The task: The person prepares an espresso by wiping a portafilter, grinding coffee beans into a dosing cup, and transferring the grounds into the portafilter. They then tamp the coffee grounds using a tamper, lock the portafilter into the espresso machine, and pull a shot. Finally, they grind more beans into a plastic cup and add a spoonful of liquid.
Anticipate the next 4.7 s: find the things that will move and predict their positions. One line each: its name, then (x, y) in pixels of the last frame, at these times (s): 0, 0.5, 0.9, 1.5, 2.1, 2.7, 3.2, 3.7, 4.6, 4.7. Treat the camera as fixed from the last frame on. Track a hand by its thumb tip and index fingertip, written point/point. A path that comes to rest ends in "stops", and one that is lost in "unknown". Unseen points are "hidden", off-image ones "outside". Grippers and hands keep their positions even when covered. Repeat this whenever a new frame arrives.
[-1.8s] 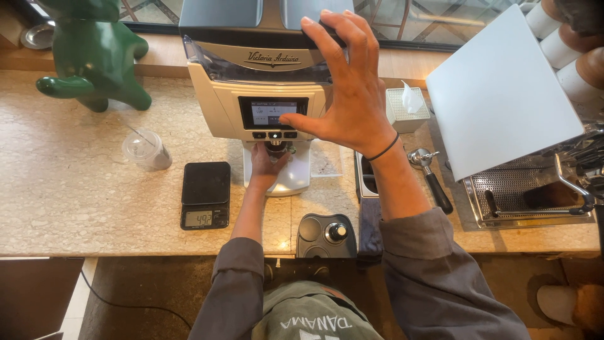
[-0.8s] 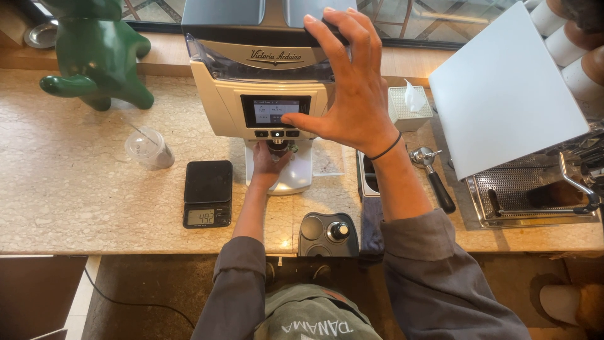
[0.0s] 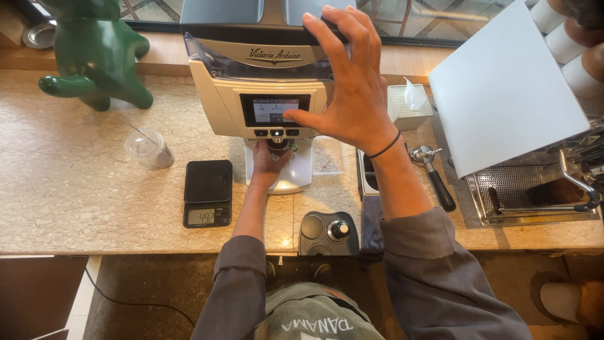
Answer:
small glass dosing cup: (277, 146) (277, 147) (278, 148) (278, 148) (275, 153) (203, 181) (203, 180) (204, 180) (277, 152) (277, 152)
left hand: (290, 152)/(266, 128) (290, 152)/(266, 127) (290, 152)/(265, 129) (290, 153)/(265, 128) (287, 162)/(270, 140) (219, 183)/(189, 167) (184, 186)/(160, 178) (218, 187)/(196, 179) (287, 155)/(271, 139) (287, 156)/(271, 140)
right hand: (274, 112)/(308, 24) (275, 108)/(308, 24) (275, 114)/(310, 25) (277, 106)/(308, 24) (276, 109)/(307, 26) (275, 106)/(311, 27) (278, 105)/(323, 25) (279, 105)/(322, 28) (274, 109)/(311, 29) (276, 111)/(311, 30)

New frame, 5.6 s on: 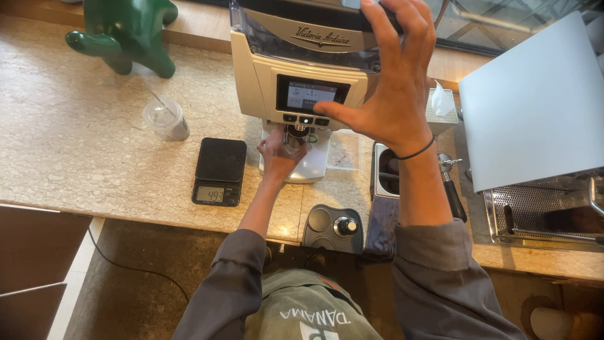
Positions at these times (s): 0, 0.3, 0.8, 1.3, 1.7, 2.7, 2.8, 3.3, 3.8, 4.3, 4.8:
small glass dosing cup: (296, 136) (297, 136) (298, 138) (217, 159) stops
clear plastic cup: (168, 122) (168, 122) (168, 122) (168, 122) (168, 122) (197, 185) (198, 184) (200, 190) (201, 187) (198, 183) (179, 175)
clear plastic lid: (162, 113) (162, 113) (162, 113) (162, 113) (162, 113) (194, 174) (195, 173) (210, 186) (208, 181) (232, 174) (227, 153)
long metal spoon: (159, 100) (159, 100) (159, 100) (159, 100) (159, 100) (206, 156) (207, 155) (220, 168) (228, 166) (244, 161) (236, 148)
left hand: (305, 144)/(290, 123) (306, 144)/(290, 123) (307, 148)/(292, 128) (230, 166)/(208, 157) (187, 152)/(151, 145) (197, 196)/(185, 161) (198, 196)/(186, 162) (201, 193)/(178, 159) (200, 189)/(174, 158) (193, 186)/(166, 156) (182, 176)/(152, 157)
right hand: (316, 95)/(365, 9) (315, 100)/(365, 12) (327, 105)/(366, 11) (329, 96)/(369, 10) (356, 144)/(373, 112) (166, 178)/(173, 152) (165, 179)/(175, 151) (208, 160)/(209, 159) (218, 157)/(220, 160) (245, 152)/(245, 153) (230, 137)/(230, 138)

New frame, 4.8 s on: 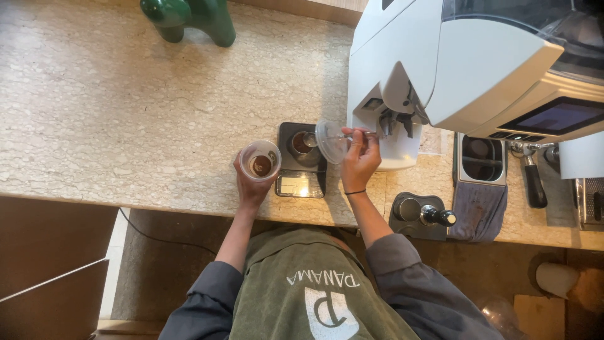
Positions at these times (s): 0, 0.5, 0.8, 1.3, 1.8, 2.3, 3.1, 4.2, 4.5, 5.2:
clear plastic lid: (330, 143) (335, 138) (342, 136) (340, 136) (336, 142) (330, 140) (326, 147) (323, 150) (338, 140) (345, 138)
long metal spoon: (342, 137) (338, 139) (344, 138) (334, 139) (341, 144) (336, 143) (322, 149) (324, 148) (336, 145) (339, 142)
right hand: (357, 131)/(354, 131) (357, 134)/(356, 133) (365, 134)/(364, 132) (359, 135)/(358, 135) (359, 143)/(362, 140) (353, 142)/(355, 138) (348, 146)/(349, 143) (344, 146)/(346, 143) (358, 143)/(361, 141) (363, 141)/(366, 139)

